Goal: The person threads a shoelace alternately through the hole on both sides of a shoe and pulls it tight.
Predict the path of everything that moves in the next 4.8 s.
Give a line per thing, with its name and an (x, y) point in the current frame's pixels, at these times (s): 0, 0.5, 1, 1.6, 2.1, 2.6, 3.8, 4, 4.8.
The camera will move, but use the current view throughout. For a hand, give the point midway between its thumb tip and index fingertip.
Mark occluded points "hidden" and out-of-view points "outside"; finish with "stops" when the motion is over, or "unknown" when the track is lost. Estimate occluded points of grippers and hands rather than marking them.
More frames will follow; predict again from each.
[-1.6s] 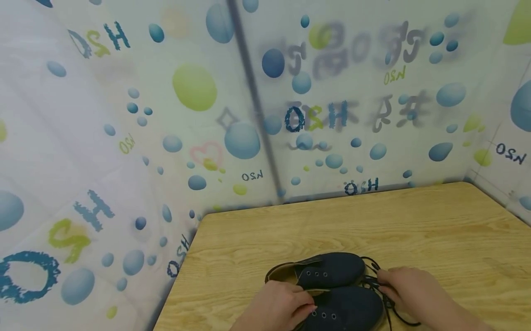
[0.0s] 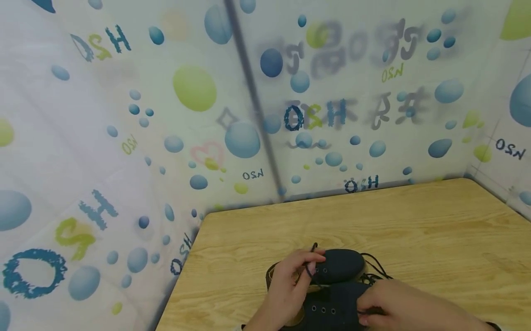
black shoelace: (312, 268) (343, 257) (372, 274) (344, 280) (340, 302) (334, 298) (331, 298) stops
left hand: (316, 262) (334, 291) (350, 319) (330, 296) (332, 313) (334, 313) (327, 315) (327, 316) (332, 310)
right hand: (361, 323) (353, 271) (346, 253) (337, 283) (336, 306) (333, 310) (330, 315) (330, 315) (326, 313)

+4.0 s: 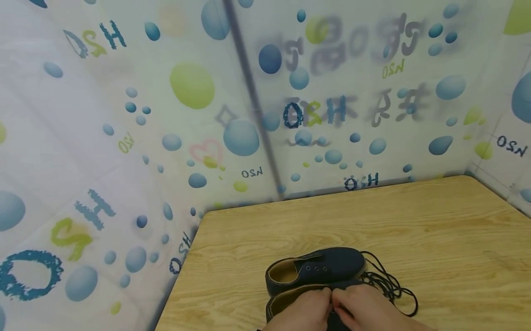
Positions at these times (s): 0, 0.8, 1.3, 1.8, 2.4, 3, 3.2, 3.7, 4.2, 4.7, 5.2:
black shoelace: (332, 298) (329, 300) (335, 301) (336, 299) (334, 298) (335, 292) (334, 288) (310, 272) (288, 286) (326, 291) (321, 284)
left hand: (327, 315) (333, 310) (335, 307) (335, 301) (331, 303) (333, 297) (332, 281) (298, 247) (262, 239) (322, 295) (319, 290)
right hand: (331, 315) (327, 313) (330, 314) (328, 315) (330, 318) (330, 317) (328, 316) (326, 315) (327, 314) (319, 284) (318, 283)

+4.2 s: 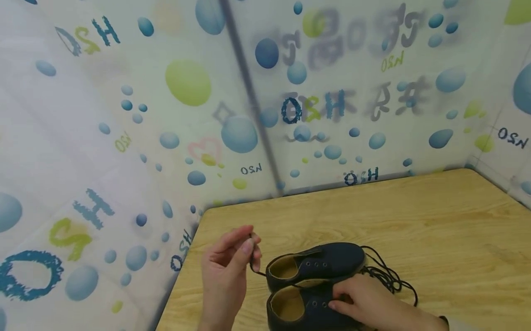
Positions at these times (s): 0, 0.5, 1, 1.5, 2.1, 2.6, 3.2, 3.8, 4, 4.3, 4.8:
black shoelace: (286, 283) (325, 287) (321, 280) (323, 276) (324, 276) (326, 272) (326, 272) (323, 269) (320, 265) (310, 257) (295, 228)
left hand: (260, 237) (321, 291) (319, 286) (319, 285) (321, 286) (322, 283) (322, 285) (325, 274) (321, 266) (305, 240) (266, 214)
right hand: (326, 309) (319, 280) (318, 279) (317, 279) (317, 279) (318, 276) (320, 276) (318, 266) (319, 270) (321, 284) (322, 288)

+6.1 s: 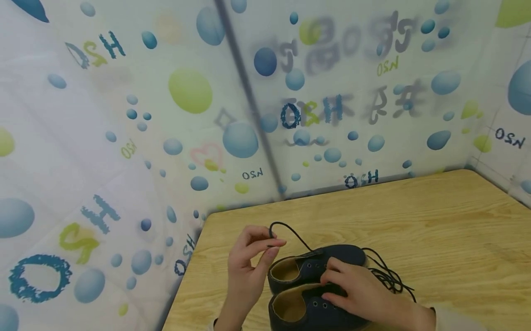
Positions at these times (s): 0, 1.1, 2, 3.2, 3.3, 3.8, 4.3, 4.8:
black shoelace: (290, 230) (292, 256) (313, 298) (323, 297) (323, 297) (331, 300) stops
left hand: (275, 243) (314, 302) (315, 302) (319, 301) (319, 301) (328, 311) (329, 314) (330, 307)
right hand: (316, 296) (319, 312) (321, 312) (323, 308) (324, 308) (326, 304) stops

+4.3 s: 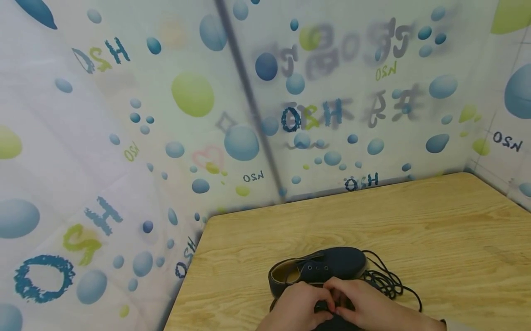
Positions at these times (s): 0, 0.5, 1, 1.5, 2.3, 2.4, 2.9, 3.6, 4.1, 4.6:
left hand: (329, 315) (331, 309) (331, 306) (333, 306) (330, 307) (330, 309) (323, 290) (322, 302) (323, 309) (321, 309)

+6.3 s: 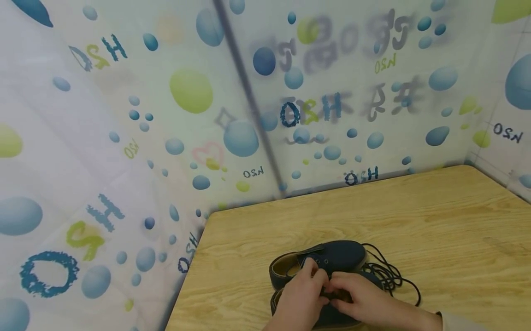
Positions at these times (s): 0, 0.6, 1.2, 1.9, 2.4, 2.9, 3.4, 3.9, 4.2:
black shoelace: (327, 292) (329, 298) (321, 289) (317, 277) (313, 287) (301, 286) (315, 285) (313, 285) (322, 277)
left hand: (322, 297) (326, 301) (316, 300) (299, 284) (299, 300) (275, 294) (297, 306) (300, 309) (323, 281)
right hand: (323, 301) (327, 300) (330, 299) (329, 299) (329, 299) (329, 300) (326, 299) (341, 285) (332, 269)

